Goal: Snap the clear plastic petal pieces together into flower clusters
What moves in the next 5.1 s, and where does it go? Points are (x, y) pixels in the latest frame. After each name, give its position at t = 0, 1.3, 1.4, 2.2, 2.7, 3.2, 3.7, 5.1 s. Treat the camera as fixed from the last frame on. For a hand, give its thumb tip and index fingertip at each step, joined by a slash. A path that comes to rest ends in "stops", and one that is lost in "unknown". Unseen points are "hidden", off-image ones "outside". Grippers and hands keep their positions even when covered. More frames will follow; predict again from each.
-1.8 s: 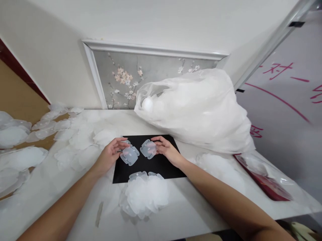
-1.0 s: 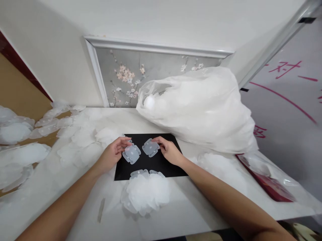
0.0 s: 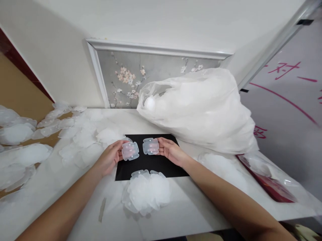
clear plastic petal piece: hidden (109, 141) (121, 140) (131, 150) (130, 149) (129, 147) (130, 148) hidden
clear plastic petal piece: hidden (125, 147) (134, 146) (148, 148) (149, 147) (149, 148) (148, 148) hidden
left hand: (124, 140)/(130, 142) (115, 138)/(114, 142) (116, 138)/(115, 142) (125, 156)/(131, 140) (129, 146)/(128, 151) (122, 139)/(131, 141) (122, 136)/(132, 139) (118, 150)/(118, 148)
right hand: (158, 138)/(155, 142) (129, 142)/(130, 141) (137, 142)/(137, 140) (158, 150)/(149, 144) (154, 144)/(153, 142) (155, 145)/(153, 142) (155, 145)/(153, 142) (127, 145)/(124, 142)

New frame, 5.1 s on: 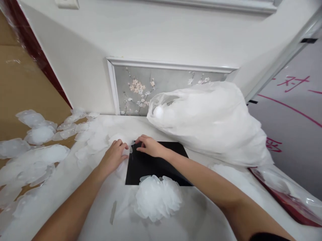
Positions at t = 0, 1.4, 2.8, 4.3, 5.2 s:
clear plastic petal piece: hidden (140, 154) (140, 150) (147, 164) hidden
clear plastic petal piece: hidden (157, 150) (156, 151) (167, 152) hidden
heap of translucent plastic petals: (157, 197) (157, 197) (157, 197) (157, 197) (150, 193)
left hand: (129, 153)/(129, 151) (141, 153)/(142, 148) (134, 161)/(139, 138) (151, 164)/(152, 152) (152, 195)/(157, 160)
right hand: (137, 150)/(135, 146) (164, 159)/(159, 142) (164, 160)/(158, 142) (167, 150)/(167, 149) (146, 200)/(150, 176)

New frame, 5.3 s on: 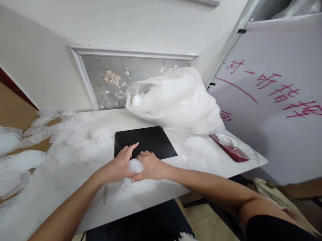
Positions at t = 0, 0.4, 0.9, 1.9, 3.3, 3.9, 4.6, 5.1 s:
heap of translucent plastic petals: (136, 175) (138, 156) (145, 101) hidden hidden hidden hidden hidden
small bunch of clear plastic petals: hidden hidden hidden (95, 145) (131, 135) stops
clear plastic petal piece: hidden hidden hidden hidden (134, 148) (140, 152) stops
left hand: (135, 177)/(138, 145) (119, 147)/(122, 136) (106, 138)/(108, 136) (96, 150)/(97, 141) (124, 152)/(127, 140) (126, 150)/(128, 140) (127, 150)/(129, 153) (125, 147)/(129, 144)
right hand: (131, 187)/(136, 167) (129, 153)/(134, 146) (143, 100)/(147, 91) (102, 140)/(96, 141) (141, 148)/(141, 148) (146, 149)/(141, 145) stops

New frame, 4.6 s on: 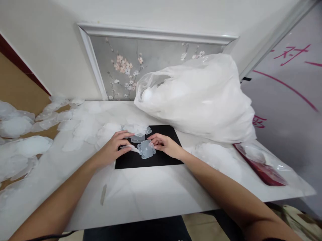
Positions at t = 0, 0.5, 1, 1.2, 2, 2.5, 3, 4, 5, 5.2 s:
clear plastic petal piece: (130, 148) (129, 150) (128, 150) (128, 150) (130, 145) (131, 149) (132, 153) (134, 178) stops
clear plastic petal piece: (146, 149) (147, 149) (147, 150) (147, 149) (147, 143) (147, 145) (149, 150) (151, 182) stops
left hand: (131, 147)/(132, 150) (129, 144)/(133, 140) (127, 155)/(134, 140) (127, 155)/(135, 138) (130, 140)/(124, 145) (128, 139)/(130, 140) (132, 147)/(135, 142) (126, 146)/(136, 140) (130, 148)/(132, 135) (126, 155)/(135, 137)
right hand: (152, 147)/(148, 141) (153, 147)/(149, 141) (155, 147)/(148, 142) (156, 147)/(148, 142) (153, 140)/(153, 140) (153, 141)/(151, 140) (152, 142)/(150, 142) (150, 143)/(138, 137) (153, 147)/(149, 137) (156, 149)/(146, 137)

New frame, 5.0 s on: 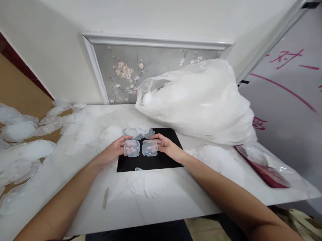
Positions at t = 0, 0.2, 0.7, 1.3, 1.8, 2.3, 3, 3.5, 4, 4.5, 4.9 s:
clear plastic petal piece: (132, 148) (132, 148) (130, 143) (131, 146) (133, 148) (133, 149) (133, 151) (134, 170) (132, 168) stops
clear plastic petal piece: (149, 148) (149, 148) (150, 142) (150, 143) (150, 145) (150, 147) (150, 148) (160, 183) stops
left hand: (132, 150)/(134, 138) (128, 158)/(137, 140) (131, 140)/(129, 141) (126, 135)/(132, 139) (126, 135)/(133, 140) (127, 135)/(134, 141) (128, 136)/(135, 142) (136, 161)/(140, 161) (137, 149)/(139, 142) (136, 146)/(139, 143) (129, 137)/(132, 136)
right hand: (155, 150)/(150, 139) (157, 152)/(147, 140) (154, 140)/(156, 139) (156, 138)/(155, 141) (156, 139)/(156, 144) (156, 139)/(155, 144) (155, 141)/(157, 145) (151, 160)/(155, 162) (149, 146)/(143, 139) (153, 139)/(154, 138) (153, 142)/(153, 141)

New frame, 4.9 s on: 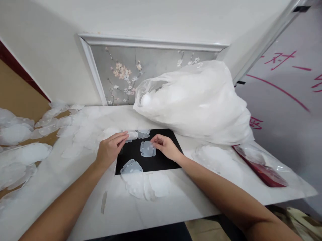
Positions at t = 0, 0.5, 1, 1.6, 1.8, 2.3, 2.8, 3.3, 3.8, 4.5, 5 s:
clear plastic petal piece: (148, 149) (148, 149) (148, 149) (149, 149) (149, 148) (148, 147) (152, 145) (153, 156) (155, 181) stops
clear plastic petal piece: (130, 135) (130, 147) (132, 148) (132, 148) (132, 149) (133, 147) (129, 146) (134, 168) (134, 188) stops
clear plastic petal piece: hidden hidden hidden hidden hidden hidden hidden hidden hidden (144, 135) (148, 144)
left hand: (128, 139)/(131, 138) (129, 148)/(128, 136) (128, 149)/(129, 138) (124, 154)/(132, 140) (123, 156)/(135, 145) (129, 148)/(131, 151) (127, 141)/(128, 138) (137, 164)/(141, 156) (127, 141)/(131, 140) (126, 147)/(131, 141) (129, 145)/(127, 134)
right hand: (152, 143)/(152, 143) (153, 139)/(152, 140) (153, 145)/(152, 143) (155, 147)/(151, 142) (154, 148)/(151, 143) (153, 146)/(151, 147) (155, 139)/(154, 139) (153, 150)/(154, 149) (145, 134)/(144, 131) (148, 133)/(149, 134) (154, 144)/(150, 137)

